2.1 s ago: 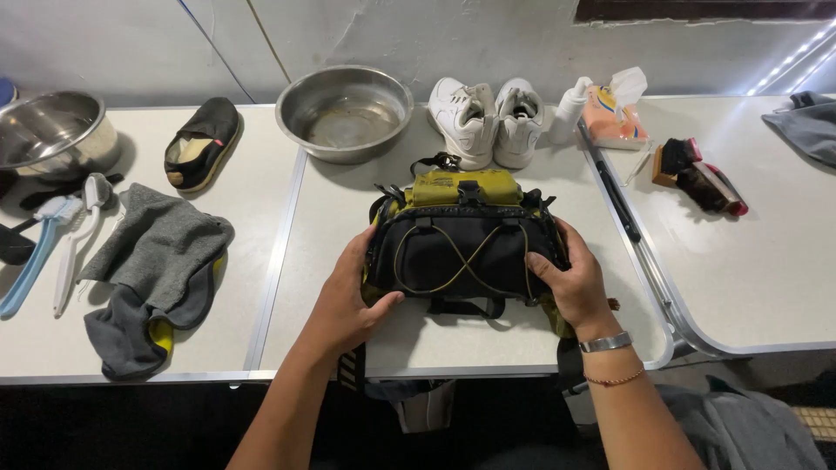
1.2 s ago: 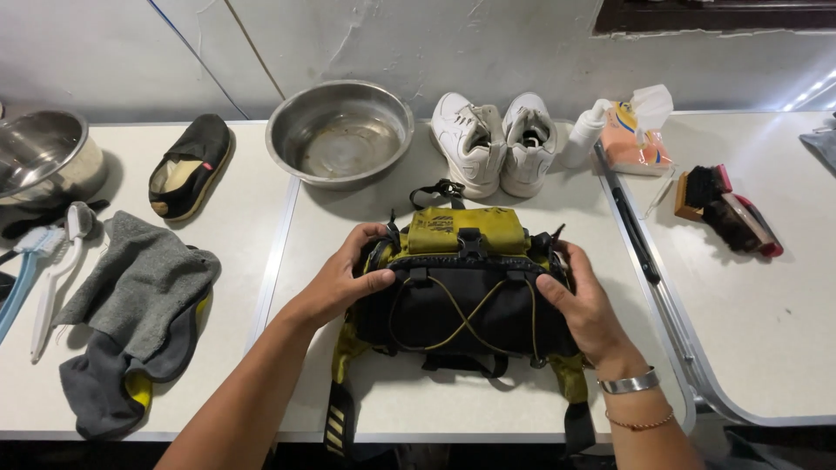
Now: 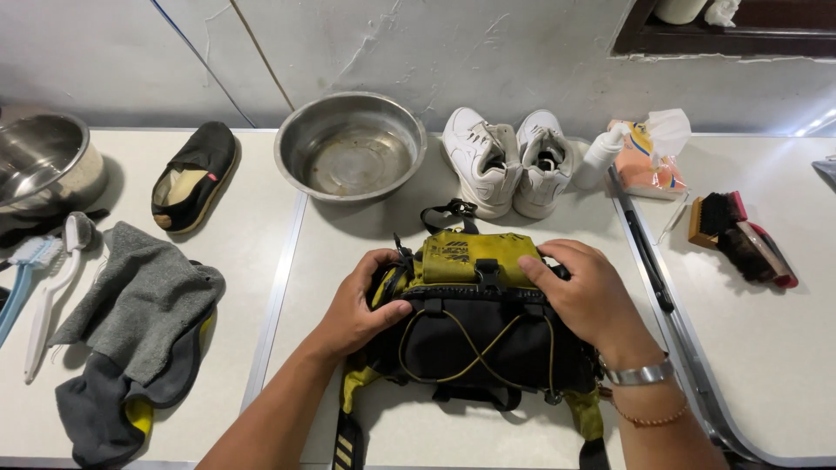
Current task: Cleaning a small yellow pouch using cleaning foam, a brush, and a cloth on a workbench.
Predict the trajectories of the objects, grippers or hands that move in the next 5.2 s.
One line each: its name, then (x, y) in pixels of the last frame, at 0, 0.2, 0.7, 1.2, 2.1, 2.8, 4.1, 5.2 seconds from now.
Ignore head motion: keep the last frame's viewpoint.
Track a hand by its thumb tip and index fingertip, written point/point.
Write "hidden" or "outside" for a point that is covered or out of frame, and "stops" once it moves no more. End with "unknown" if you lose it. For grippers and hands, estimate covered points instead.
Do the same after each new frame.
yellow and black waist pouch: (477, 322) (476, 313) (474, 316) (459, 310) (468, 308) (466, 312) (479, 310) (471, 316)
white foam pump bottle: (600, 157) (600, 157) (600, 157) (600, 157) (600, 157) (600, 157) (604, 149) (590, 300)
left hand: (409, 306)/(397, 259) (408, 305)/(392, 250) (449, 269)/(440, 243) (446, 237)/(424, 263) (446, 248)/(457, 235) (439, 240)/(431, 267) (457, 276)/(448, 198) (448, 268)/(437, 192)
right hand: (525, 257)/(532, 252) (530, 256)/(536, 256) (522, 266)/(528, 252) (495, 284)/(481, 264) (476, 329)/(486, 285) (471, 328)/(474, 303) (589, 165)/(618, 149) (577, 302)/(597, 224)

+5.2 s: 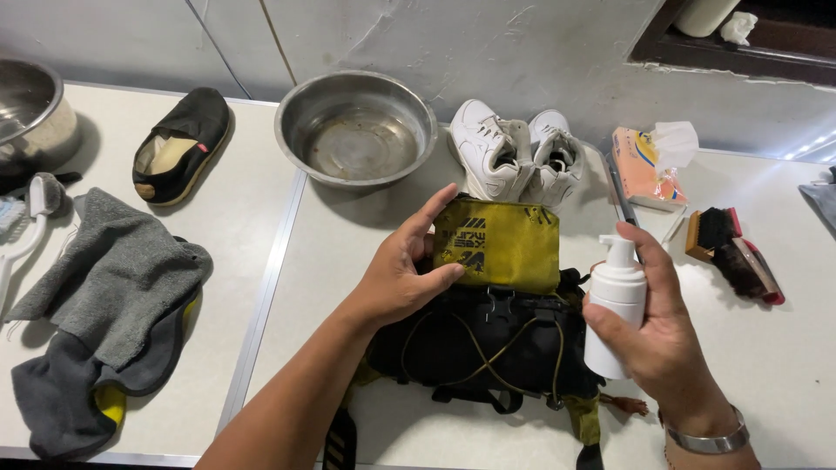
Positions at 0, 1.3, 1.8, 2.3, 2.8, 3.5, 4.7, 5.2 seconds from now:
white foam pump bottle: (614, 311) (566, 274) (645, 230) (624, 227) stops
brown wooden block brush: (742, 270) (742, 270) (742, 270) (742, 270) (742, 262) (737, 286) (599, 274) (556, 240)
left hand: (462, 267)/(455, 186) (460, 268)/(480, 234) (468, 269)/(481, 228) (471, 270)/(480, 227) (467, 272)/(476, 232) (465, 271)/(472, 230) (482, 219)/(495, 207) (478, 221)/(481, 218)
right hand: (591, 311)/(616, 232) (549, 290)/(558, 202) (621, 230)/(680, 182) (600, 253)/(657, 203) (725, 279)/(764, 273) (718, 299)/(758, 289) (592, 303)/(612, 258) (568, 259)/(573, 216)

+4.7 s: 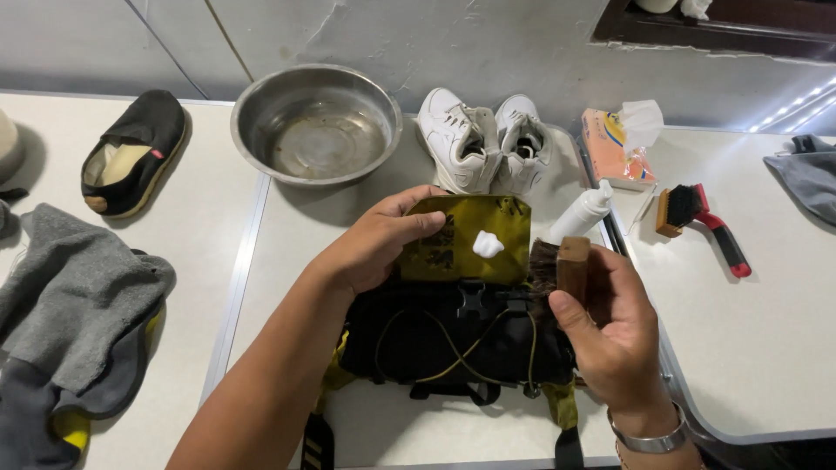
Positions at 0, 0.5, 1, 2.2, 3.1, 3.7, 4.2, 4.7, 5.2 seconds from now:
yellow and black waist pouch: (462, 311) (457, 315) (453, 319) (460, 320) (467, 320) (454, 324) (463, 326) stops
brown wooden block brush: (560, 269) (516, 238) (489, 263) (509, 262) (539, 231) (485, 277) (513, 243) (513, 233) (488, 284)
left hand: (444, 219)/(457, 205) (440, 220)/(447, 216) (440, 221)/(456, 233) (424, 247)/(451, 244) (421, 244)/(454, 241) (419, 250)/(448, 240) (419, 250)/(446, 249) stops
right hand: (557, 297)/(576, 250) (532, 254)/(533, 211) (516, 275)/(498, 239) (555, 264)/(513, 239) (593, 241)/(551, 206) (512, 273)/(485, 256) (569, 247)/(523, 218) (565, 240)/(524, 203) (522, 277)/(487, 260)

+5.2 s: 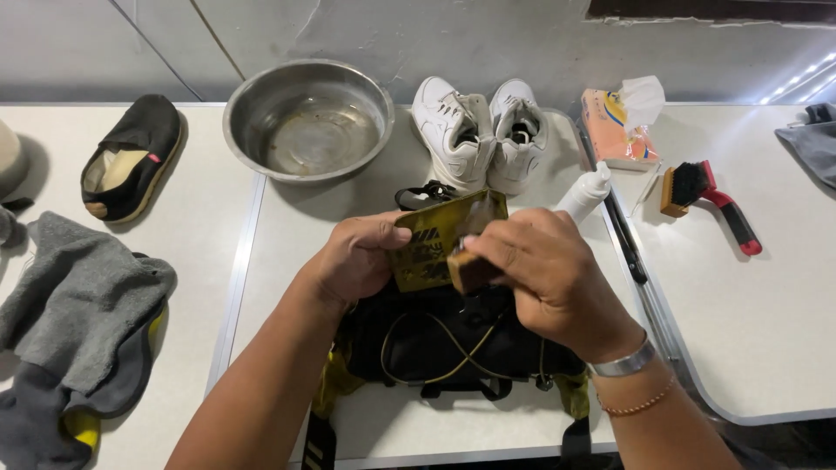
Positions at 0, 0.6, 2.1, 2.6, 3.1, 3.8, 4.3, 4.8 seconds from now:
yellow and black waist pouch: (455, 316) (460, 314) (461, 313) (437, 313) (458, 315) stops
brown wooden block brush: (470, 268) (499, 210) (504, 239) (450, 300) (510, 241) (492, 236) (455, 255) (483, 255)
left hand: (403, 237)/(438, 234) (408, 247)/(453, 230) (402, 246)/(452, 227) (407, 245)/(455, 213) (407, 248)/(454, 219) (409, 248)/(448, 238) (405, 243)/(444, 227) (406, 243)/(447, 228)
right hand: (508, 260)/(470, 244) (532, 201)/(509, 181) (558, 223)/(512, 207) (501, 283)/(450, 281) (562, 231)/(515, 216) (523, 224)/(505, 204) (519, 269)/(465, 230) (534, 242)/(492, 224)

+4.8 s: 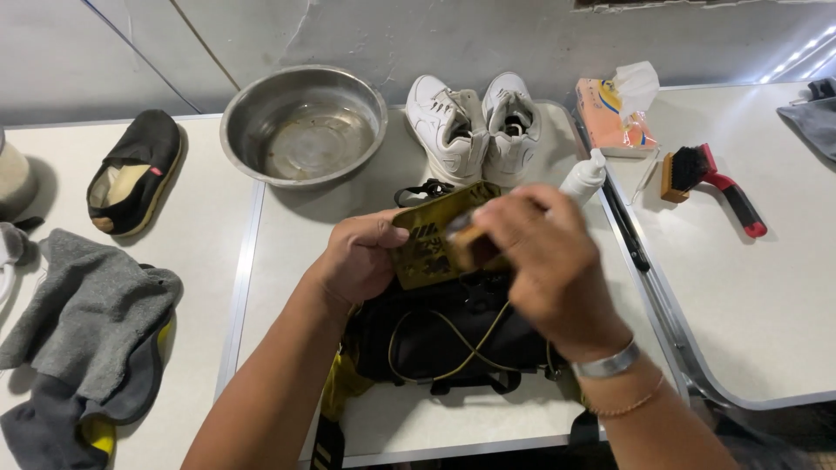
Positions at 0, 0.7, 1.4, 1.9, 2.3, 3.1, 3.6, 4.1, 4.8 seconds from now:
yellow and black waist pouch: (451, 311) (442, 308) (476, 297) (488, 305) (474, 302) (436, 319) (451, 304) (440, 304) (452, 303)
brown wooden block brush: (470, 243) (470, 264) (611, 274) (613, 284) stops
gray cleaning cloth: outside outside outside outside outside (483, 233) (531, 249) (505, 230) (555, 239)
left hand: (400, 237)/(441, 220) (400, 237)/(441, 224) (405, 240)/(452, 218) (408, 237)/(466, 225) (405, 243)/(451, 226) (409, 220)/(457, 210) (409, 216)/(456, 210) (406, 224)/(456, 210) (409, 224)/(463, 209)
right hand: (524, 229)/(480, 213) (519, 251)/(476, 236) (621, 274)/(624, 268) outside outside (477, 266)/(435, 243) (564, 293)/(549, 293) (486, 254)/(480, 231) (560, 259)/(553, 228)

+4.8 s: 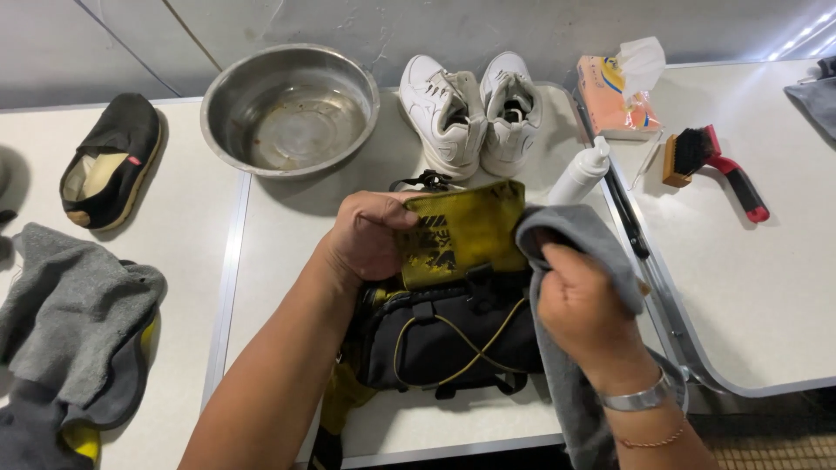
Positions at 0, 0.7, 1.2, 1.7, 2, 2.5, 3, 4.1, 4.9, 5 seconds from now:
yellow and black waist pouch: (455, 305) (473, 306) (472, 308) (479, 307) (480, 310) (481, 312) (484, 308) (467, 306) stops
white foam pump bottle: (580, 175) (580, 175) (580, 175) (580, 175) (580, 175) (580, 175) (580, 175) (543, 232) (609, 222) (665, 189)
gray cleaning cloth: (577, 255) (726, 292) (795, 309) (792, 283) stops
left hand: (408, 224)/(465, 207) (395, 221)/(437, 207) (403, 219)/(450, 209) (407, 225)/(452, 214) (406, 227)/(449, 211) (407, 233)/(456, 208) (391, 220)/(436, 218) (407, 228)/(463, 215) (403, 227)/(465, 207) (401, 228)/(465, 205)

